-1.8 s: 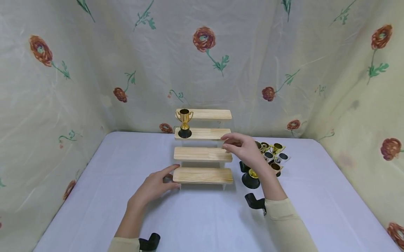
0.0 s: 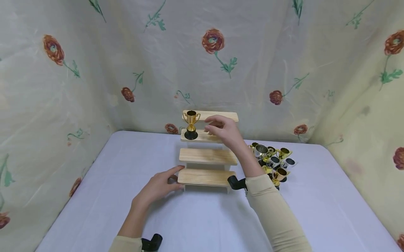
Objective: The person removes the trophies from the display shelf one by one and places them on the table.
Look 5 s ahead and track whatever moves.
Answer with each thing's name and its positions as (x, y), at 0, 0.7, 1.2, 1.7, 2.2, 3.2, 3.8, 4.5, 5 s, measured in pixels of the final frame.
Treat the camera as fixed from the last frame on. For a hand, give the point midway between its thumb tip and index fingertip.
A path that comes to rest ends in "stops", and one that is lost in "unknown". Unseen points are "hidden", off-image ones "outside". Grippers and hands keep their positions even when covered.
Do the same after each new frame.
small gold trophy cup with black base: (191, 125) (191, 125) (190, 124) (195, 125) (203, 127) (219, 139) (227, 148) (238, 157) (246, 160)
right hand: (212, 125) (207, 119) (205, 117) (209, 117) (217, 119) (233, 131) (242, 139) (252, 147) (260, 151)

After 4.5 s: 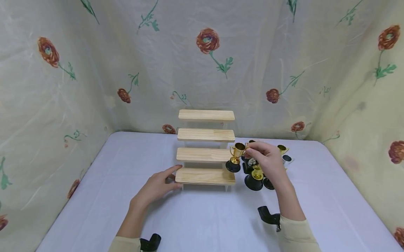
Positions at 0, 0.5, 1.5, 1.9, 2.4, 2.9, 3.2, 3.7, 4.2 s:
small gold trophy cup with black base: (236, 157) (244, 159) (264, 167) (270, 173) (278, 176) (288, 176) (292, 175) stops
right hand: (250, 146) (257, 150) (277, 159) (281, 162) (289, 167) (298, 167) (302, 166) stops

